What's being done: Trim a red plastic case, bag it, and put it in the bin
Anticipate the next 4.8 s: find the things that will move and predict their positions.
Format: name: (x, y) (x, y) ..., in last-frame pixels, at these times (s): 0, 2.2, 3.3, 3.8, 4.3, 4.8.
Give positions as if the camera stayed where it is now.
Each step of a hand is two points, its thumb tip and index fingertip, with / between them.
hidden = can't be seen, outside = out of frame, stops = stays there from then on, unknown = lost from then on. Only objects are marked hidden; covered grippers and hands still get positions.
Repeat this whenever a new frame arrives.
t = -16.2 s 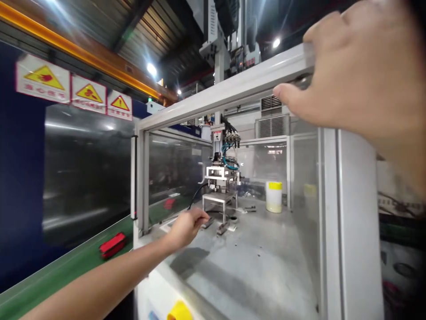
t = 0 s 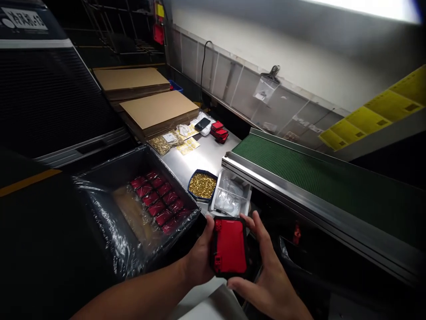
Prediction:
red plastic case with black trim: (230, 247) (197, 265) (209, 261) (213, 263) (212, 262) (212, 267)
flat beige scraper: hidden hidden (225, 291) (264, 246) (259, 228) hidden
left hand: (209, 215)/(247, 229) (173, 244)/(201, 238) (193, 240)/(212, 250) (189, 233)/(220, 236) (190, 234)/(218, 235) (198, 244)/(215, 239)

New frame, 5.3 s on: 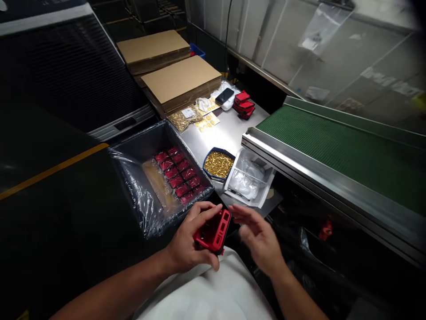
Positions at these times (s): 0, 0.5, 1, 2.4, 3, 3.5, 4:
red plastic case with black trim: (214, 229) (208, 235) (201, 241) (217, 256) (213, 280) stops
metal nail clipper: hidden hidden hidden (276, 223) (268, 279) (261, 285) (268, 285)
left hand: (219, 268)/(221, 208) (214, 281)/(212, 203) (206, 288)/(208, 213) (227, 296)/(227, 227) (210, 304)/(231, 256) (207, 312)/(228, 260) (209, 309)/(230, 258)
right hand: (243, 225)/(239, 208) (232, 233)/(222, 211) (264, 212)/(252, 213) (284, 221)/(278, 219) (274, 291)/(269, 265) (264, 295)/(261, 275) (279, 292)/(272, 273)

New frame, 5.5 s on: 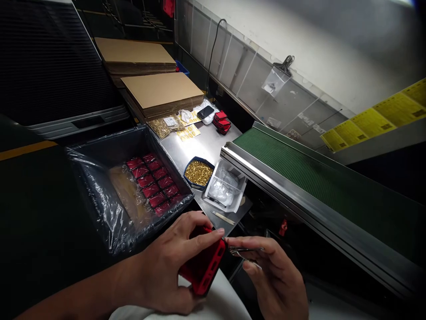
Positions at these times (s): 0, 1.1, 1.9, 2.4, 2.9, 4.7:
red plastic case with black trim: (204, 261) (205, 266) (204, 267) (200, 253) (201, 258) (193, 247)
metal nail clipper: (245, 252) (248, 253) (241, 256) (248, 258) (256, 259) (230, 295)
left hand: (191, 288)/(223, 233) (192, 290)/(224, 238) (192, 290)/(223, 238) (196, 278)/(214, 222) (195, 282)/(218, 230) (201, 291)/(210, 223)

